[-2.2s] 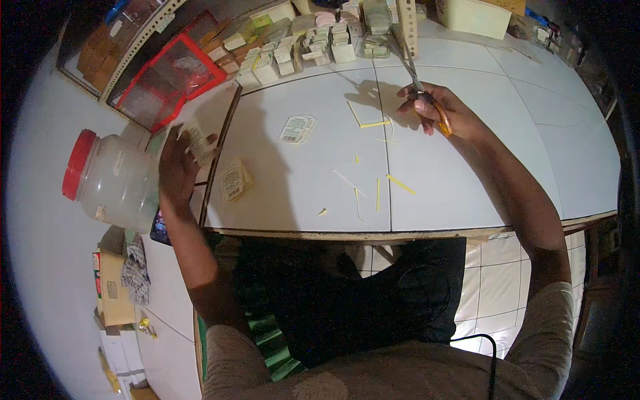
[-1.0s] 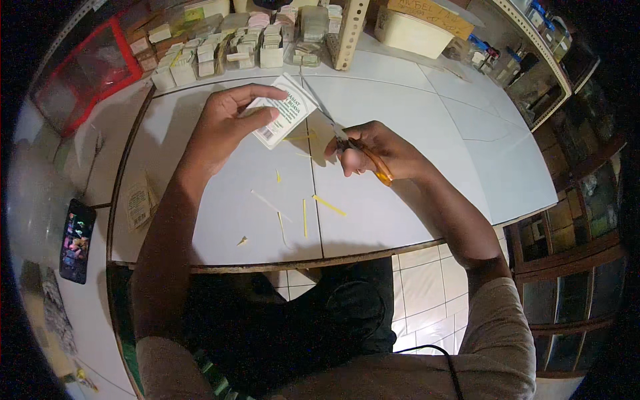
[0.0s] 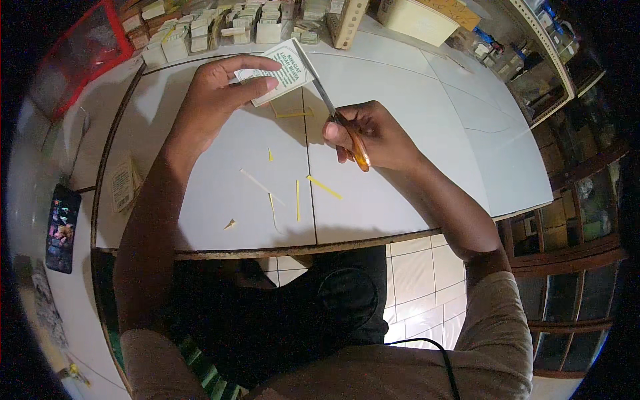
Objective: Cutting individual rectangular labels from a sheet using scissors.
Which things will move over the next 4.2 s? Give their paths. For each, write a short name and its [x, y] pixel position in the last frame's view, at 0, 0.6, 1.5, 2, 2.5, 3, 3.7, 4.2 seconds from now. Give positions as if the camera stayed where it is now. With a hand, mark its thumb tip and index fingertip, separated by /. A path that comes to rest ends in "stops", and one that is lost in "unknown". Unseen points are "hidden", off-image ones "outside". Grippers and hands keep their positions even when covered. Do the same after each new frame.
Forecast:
white label with green print: [279, 73] [282, 90] [262, 76] [280, 65] [280, 65] [279, 65] [279, 66] [286, 74]
left hand: [272, 84]/[278, 69] [277, 95]/[281, 85] [257, 80]/[265, 67] [278, 83]/[279, 58] [279, 83]/[281, 58] [276, 84]/[278, 59] [276, 83]/[277, 59] [282, 91]/[286, 66]
right hand: [323, 129]/[332, 146] [324, 121]/[331, 144] [349, 118]/[329, 152] [319, 129]/[328, 150] [321, 126]/[327, 148] [312, 132]/[326, 150] [312, 137]/[328, 152] [312, 131]/[328, 149]

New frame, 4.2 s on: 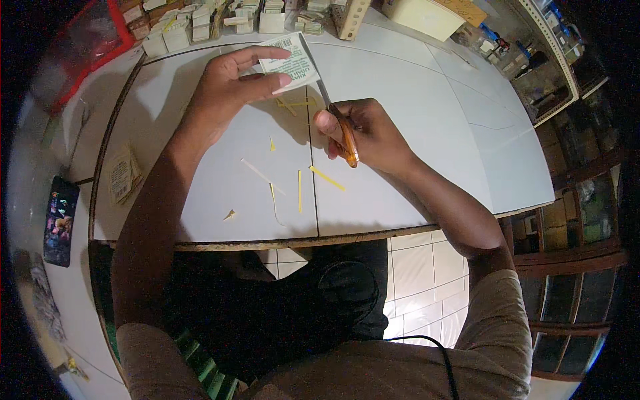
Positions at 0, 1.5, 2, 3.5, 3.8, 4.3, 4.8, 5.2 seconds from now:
orange-handled scissors: [329, 103] [334, 100] [334, 100] [330, 97] [331, 95] [339, 92] [330, 105] [330, 104]
white label with green print: [287, 64] [274, 47] [281, 50] [280, 52] [288, 59] [261, 63] [272, 51] [277, 54]
left hand: [283, 80]/[287, 56] [264, 64]/[269, 50] [277, 68]/[278, 52] [273, 66]/[275, 51] [280, 75]/[282, 58] [262, 66]/[270, 55] [273, 68]/[276, 50] [282, 73]/[282, 53]
right hand: [313, 122]/[328, 140] [326, 119]/[327, 133] [318, 113]/[332, 139] [314, 118]/[325, 133] [315, 114]/[332, 136] [343, 92]/[332, 126] [325, 121]/[325, 139] [318, 119]/[330, 144]

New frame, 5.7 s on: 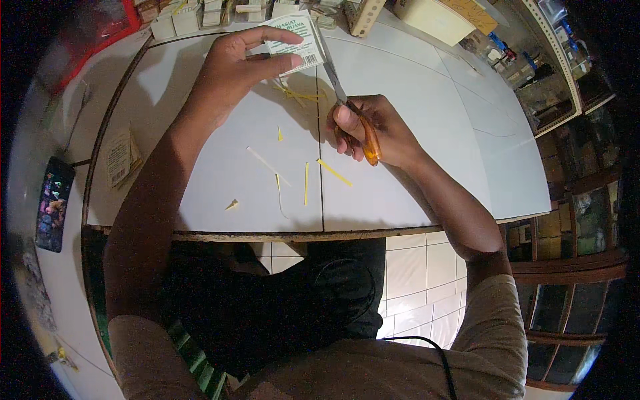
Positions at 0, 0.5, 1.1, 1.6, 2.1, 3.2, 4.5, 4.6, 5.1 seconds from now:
orange-handled scissors: [342, 97] [341, 97] [341, 98] [342, 95] [343, 94] [352, 92] stops
white label with green print: [294, 43] [293, 44] [295, 45] [299, 51] [304, 59] [304, 49] stops
left hand: [297, 62]/[301, 45] [295, 63]/[298, 41] [295, 60]/[298, 41] [298, 69]/[304, 51] [304, 78]/[310, 59] [305, 63]/[313, 45] [308, 64]/[315, 42] [307, 63]/[315, 43] [301, 66]/[311, 45]

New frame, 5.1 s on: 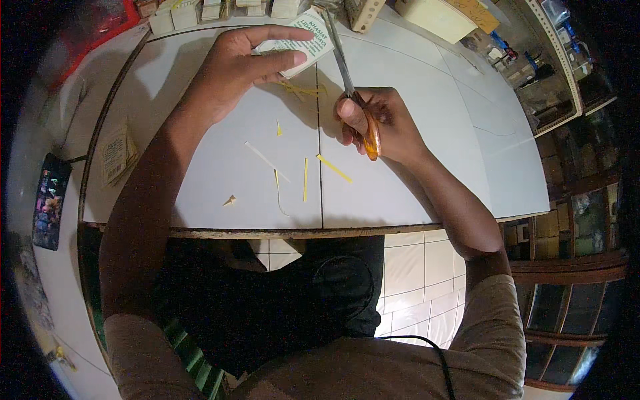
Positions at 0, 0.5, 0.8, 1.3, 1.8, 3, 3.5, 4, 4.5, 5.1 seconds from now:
orange-handled scissors: [349, 87] [349, 87] [350, 87] [350, 91] [351, 88] [352, 90] [350, 92] [349, 97] [346, 98] [370, 85]
white label with green print: [299, 43] [294, 44] [293, 45] [289, 49] [299, 55] [302, 58] [294, 61] [287, 65] [282, 69] [292, 62]
left hand: [299, 60]/[309, 40] [297, 60]/[307, 42] [294, 60]/[306, 42] [292, 61]/[304, 45] [295, 68]/[305, 51] [299, 71]/[309, 55] [293, 75]/[305, 60] [285, 79]/[296, 66] [280, 82]/[292, 72] [289, 74]/[293, 47]
right hand: [331, 105]/[342, 127] [332, 106]/[349, 130] [335, 107]/[353, 132] [336, 112]/[354, 131] [354, 98]/[347, 128] [345, 103]/[350, 132] [341, 108]/[353, 136] [341, 119]/[356, 138] [338, 124]/[353, 137] [387, 94]/[355, 116]

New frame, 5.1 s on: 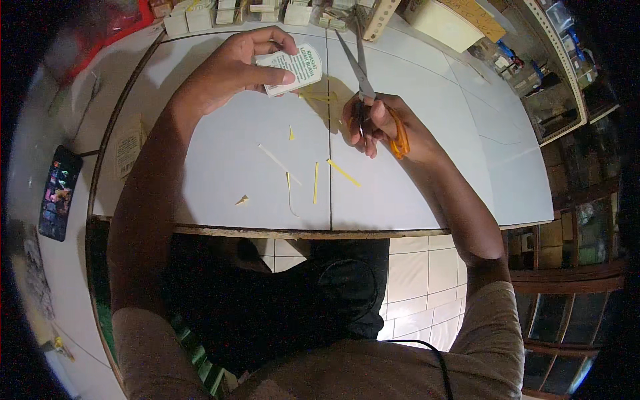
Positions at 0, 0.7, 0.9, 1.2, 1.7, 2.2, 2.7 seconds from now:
white label with green print: [290, 70] [301, 41] [288, 43] [218, 71] [219, 83] stops
white label with green print: [127, 151] [127, 151] [127, 151] [127, 151] [127, 151] [127, 151] [113, 135]
left hand: [291, 81]/[296, 55] [285, 48]/[291, 38] [278, 50]/[285, 30] [214, 67]/[223, 45] [129, 133]/[131, 103] [125, 130]/[119, 117] [113, 122]/[112, 116]
right hand: [382, 100]/[353, 122] [369, 109]/[356, 127] [366, 109]/[354, 128] [364, 103]/[359, 124] [366, 103]/[358, 118] [364, 98]/[362, 119] [360, 98]/[356, 117]

